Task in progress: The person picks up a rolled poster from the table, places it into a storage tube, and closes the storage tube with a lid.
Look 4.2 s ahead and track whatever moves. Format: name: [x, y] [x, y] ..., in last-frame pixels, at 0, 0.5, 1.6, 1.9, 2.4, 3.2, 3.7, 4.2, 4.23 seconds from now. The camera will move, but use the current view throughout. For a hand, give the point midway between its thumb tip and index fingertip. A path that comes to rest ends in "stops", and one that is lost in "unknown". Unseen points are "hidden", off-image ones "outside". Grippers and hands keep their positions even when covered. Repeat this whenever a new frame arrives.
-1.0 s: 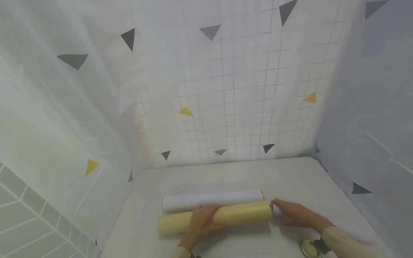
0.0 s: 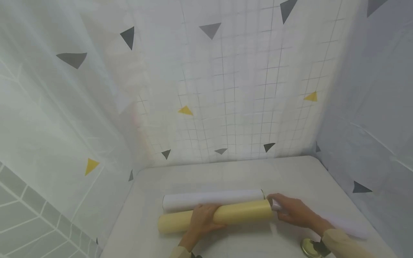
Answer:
rolled white poster: [321, 218] [321, 216] [315, 218] [313, 217] [308, 214] [302, 209] [300, 210] [296, 210] [295, 210]
right hand: [277, 205] [279, 203] [277, 208] [285, 217] [276, 214] [277, 210] [288, 213] [279, 209] [279, 209]

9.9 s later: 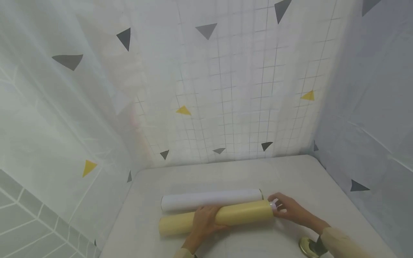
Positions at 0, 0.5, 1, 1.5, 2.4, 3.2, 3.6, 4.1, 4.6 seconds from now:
round gold metal lid: [308, 247] [308, 247] [308, 247] [308, 247] [308, 247] [307, 244] [301, 236] [294, 225] [293, 223]
right hand: [273, 207] [274, 205] [272, 207] [271, 209] [295, 227] [303, 233] [301, 227] [294, 221] [295, 226]

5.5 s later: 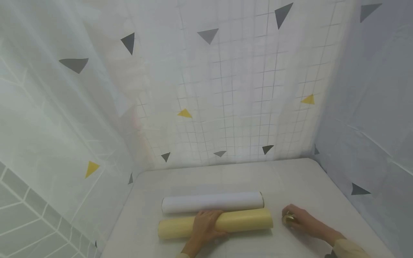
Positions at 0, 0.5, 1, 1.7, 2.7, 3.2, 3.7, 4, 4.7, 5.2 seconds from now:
round gold metal lid: [290, 220] [286, 217] [278, 215] [276, 217] hidden hidden hidden hidden hidden hidden
right hand: [288, 220] [283, 214] [277, 206] [272, 205] [268, 204] [268, 202] [267, 202] [267, 203] [267, 204] [267, 207]

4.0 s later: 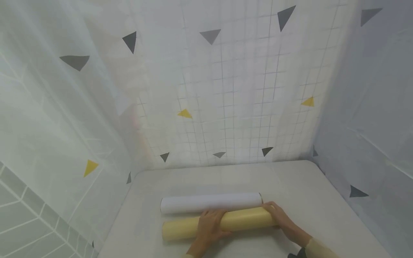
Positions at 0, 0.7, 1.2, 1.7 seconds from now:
right hand: [267, 205] [266, 206] [266, 209] [265, 214]

